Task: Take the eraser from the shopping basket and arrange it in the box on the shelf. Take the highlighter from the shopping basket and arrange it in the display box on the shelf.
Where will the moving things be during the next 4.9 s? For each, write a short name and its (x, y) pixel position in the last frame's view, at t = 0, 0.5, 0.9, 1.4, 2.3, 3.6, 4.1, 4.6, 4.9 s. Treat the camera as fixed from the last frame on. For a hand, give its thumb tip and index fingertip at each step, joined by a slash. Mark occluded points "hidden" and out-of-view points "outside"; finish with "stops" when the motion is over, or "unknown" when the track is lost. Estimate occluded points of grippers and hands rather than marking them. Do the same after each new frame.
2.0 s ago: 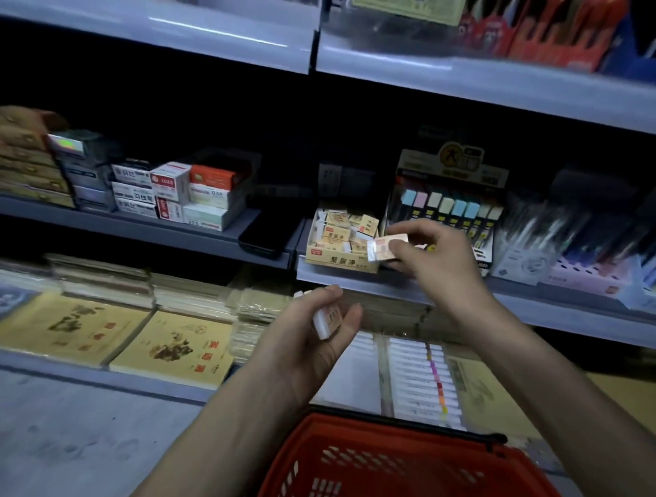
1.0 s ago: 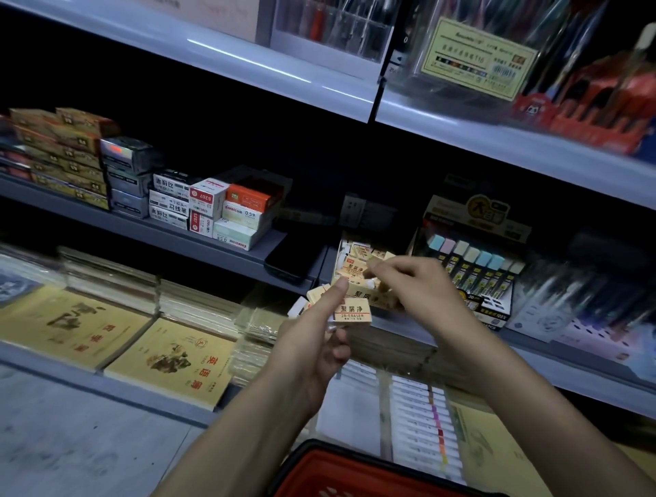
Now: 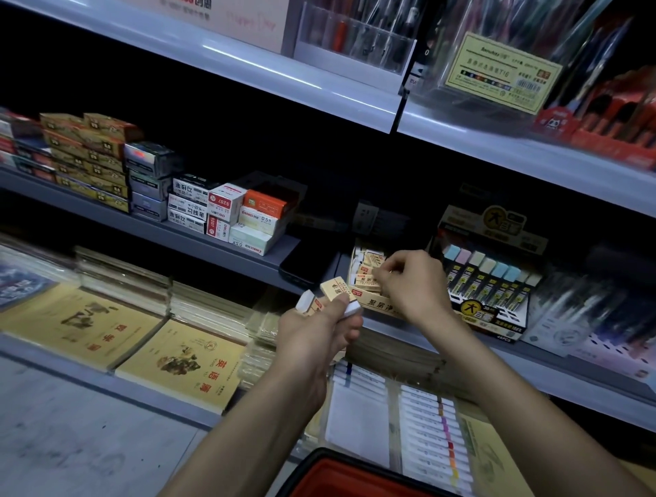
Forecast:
eraser in yellow sleeve: (339, 294) (375, 310) (410, 257) (404, 266) (401, 267) (401, 267) (401, 267) hidden hidden
eraser in yellow sleeve: (310, 304) (335, 311) (330, 313) (328, 311) (362, 327) hidden hidden hidden hidden
left hand: (349, 296)/(351, 307) (369, 320)/(371, 314) (366, 332)/(367, 321) (361, 318)/(364, 319) (388, 353)/(396, 344) (407, 398)/(404, 351) outside/(414, 451) outside/(357, 458) outside/(349, 474)
right hand: (373, 267)/(377, 277) (383, 300)/(383, 299) (424, 250)/(424, 238) (408, 260)/(412, 272) (371, 329)/(369, 319) (439, 405)/(438, 357) outside outside outside

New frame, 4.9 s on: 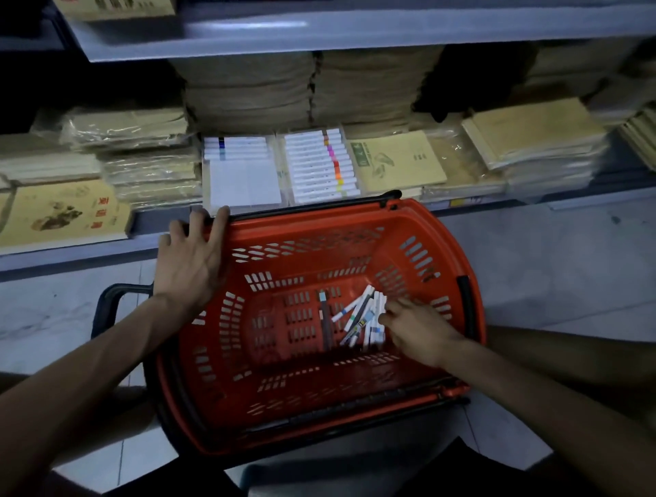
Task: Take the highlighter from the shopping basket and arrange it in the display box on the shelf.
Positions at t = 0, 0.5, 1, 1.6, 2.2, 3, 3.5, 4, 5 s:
slim case with teal cap: (325, 318) (325, 318) (325, 318) (322, 301) (355, 288) (332, 288) hidden hidden hidden
white marker with blue band: (347, 308) (347, 308) (347, 308) hidden hidden (334, 296) (329, 296) stops
left hand: (224, 273)/(219, 214) (213, 276)/(217, 226) stops
right hand: (401, 337)/(388, 325) (374, 339)/(361, 330) (362, 334)/(349, 320) (331, 318)/(330, 314) (350, 301)/(366, 296) (324, 304)/(342, 295) unknown

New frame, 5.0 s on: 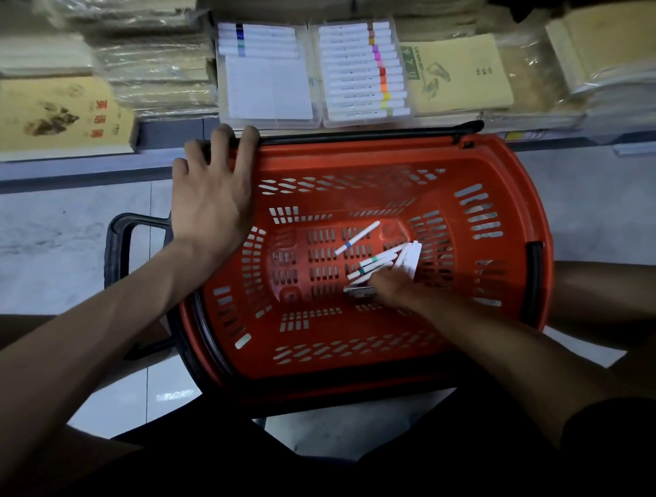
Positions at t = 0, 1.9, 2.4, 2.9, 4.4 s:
left hand: (237, 201)/(241, 136) (235, 194)/(241, 131) (238, 191)/(241, 130) (244, 198)/(248, 130) outside
right hand: (380, 294)/(377, 287) (394, 263)/(401, 249) unknown

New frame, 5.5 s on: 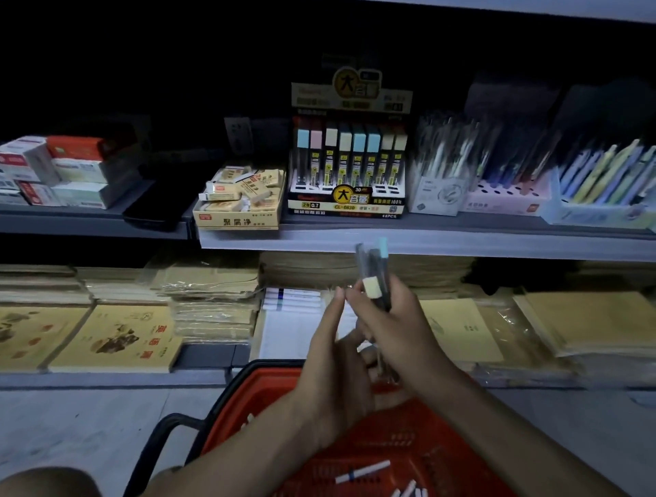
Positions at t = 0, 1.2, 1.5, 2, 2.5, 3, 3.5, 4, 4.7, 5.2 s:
slim case with cream cap: (375, 302) (398, 291) (376, 281) (308, 270) (322, 268) (358, 235) (419, 147) (400, 156) (383, 158) (385, 157)
slim case with blue cap: hidden hidden hidden hidden (322, 298) (297, 283) (319, 286) (319, 262) (316, 255) (313, 258)
slim case with blue cap: hidden hidden hidden (311, 308) (323, 321) (303, 317) (323, 306) (320, 305) (315, 312) (312, 315)
slim case with pink cap: hidden hidden hidden (284, 273) (289, 277) (284, 270) (305, 289) (304, 278) (300, 274) (296, 275)
slim case with teal cap: (384, 268) (406, 278) (380, 271) (327, 267) (277, 263) (276, 255) (297, 271) (292, 258) (290, 256) (287, 257)
left hand: (356, 290)/(402, 314) (352, 265)/(350, 256) (344, 256)/(351, 258) (326, 241)/(324, 272) (323, 247)/(337, 264) (317, 242)/(309, 259) (328, 260)/(331, 265) (325, 236)/(343, 249) (319, 231)/(340, 254) (317, 232)/(339, 256)
right hand: (348, 290)/(353, 293) (370, 295)/(384, 325) (341, 296)/(355, 312) (318, 303)/(305, 310) (338, 285)/(329, 310) (378, 259)/(360, 262) (404, 162)/(414, 154) (397, 167)/(401, 165) (402, 152)/(390, 130) (402, 144)/(398, 137)

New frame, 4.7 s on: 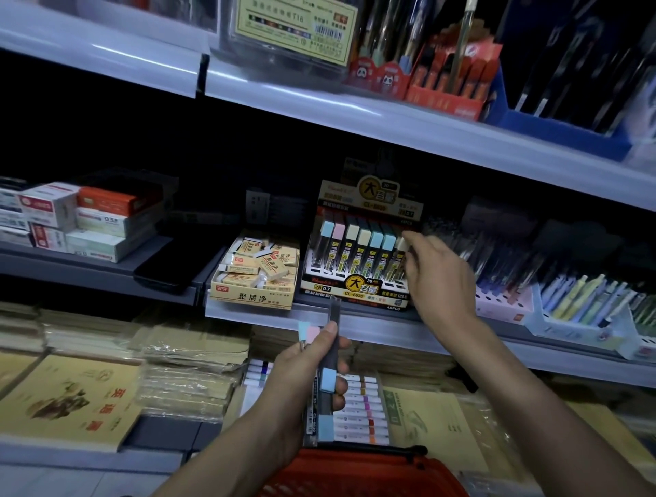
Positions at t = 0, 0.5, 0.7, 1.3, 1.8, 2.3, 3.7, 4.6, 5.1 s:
slim case with blue cap: (331, 346) (330, 351) (329, 347) (325, 341) (360, 323) (363, 323) (415, 260) (408, 256) (408, 256)
slim case with blue cap: (325, 410) (323, 414) (321, 412) (320, 405) (324, 403) hidden (301, 382) (309, 374) (326, 330)
slim case with pink cap: (313, 364) (311, 367) (309, 364) (307, 358) (315, 363) (311, 329) (297, 342) (304, 344) (297, 350)
slim case with teal cap: (304, 343) (304, 345) (301, 343) (299, 337) (312, 343) (309, 314) hidden (299, 326) (292, 327)
left hand: (340, 323)/(352, 346) (340, 326)/(353, 350) (336, 326)/(350, 350) (334, 320)/(348, 347) (354, 329)/(358, 363) (350, 316)/(331, 341) (336, 333)/(330, 346) (330, 313)/(335, 342) (325, 312)/(335, 337)
right hand: (414, 255)/(405, 235) (414, 248)/(411, 241) (410, 236)/(408, 231) (417, 240)/(414, 228) (364, 303)/(359, 315) (354, 328)/(351, 322) (422, 242)/(423, 241) (327, 309)/(322, 330) (347, 292)/(334, 295)

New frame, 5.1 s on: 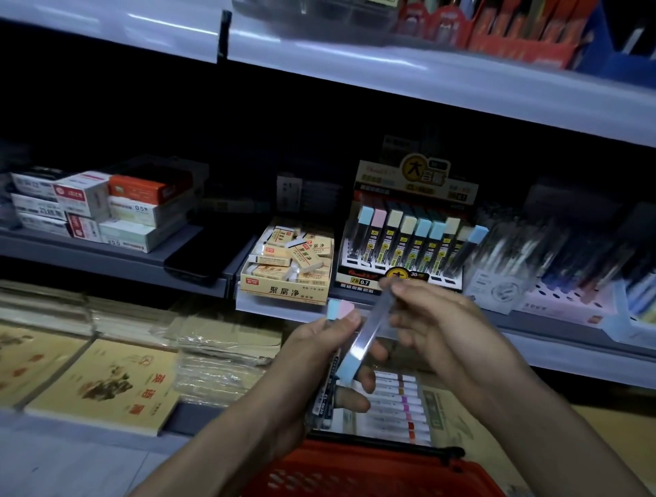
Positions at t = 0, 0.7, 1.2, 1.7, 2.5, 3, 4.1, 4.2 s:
slim case with blue cap: (367, 331) (355, 326) (405, 245) (390, 240) (356, 230) (352, 237) (357, 233) (357, 233)
slim case with pink cap: (334, 354) (327, 333) (303, 333) (291, 337) (275, 346) (292, 331) (405, 239) (408, 241)
slim case with teal cap: (329, 328) (317, 323) (294, 331) (281, 335) (262, 353) (275, 329) (277, 359) (277, 361)
left hand: (366, 311)/(378, 340) (346, 313)/(341, 339) (310, 297)/(333, 312) (297, 308)/(309, 318) (276, 315)/(297, 321) (284, 297)/(317, 300) (296, 308)/(313, 329) (290, 302)/(310, 322)
right hand: (391, 288)/(376, 291) (362, 321)/(350, 306) (408, 247)/(420, 232) (400, 237)/(399, 231) (364, 227)/(361, 204) (381, 248)/(367, 191) (432, 227)/(439, 228) (435, 218)/(436, 213)

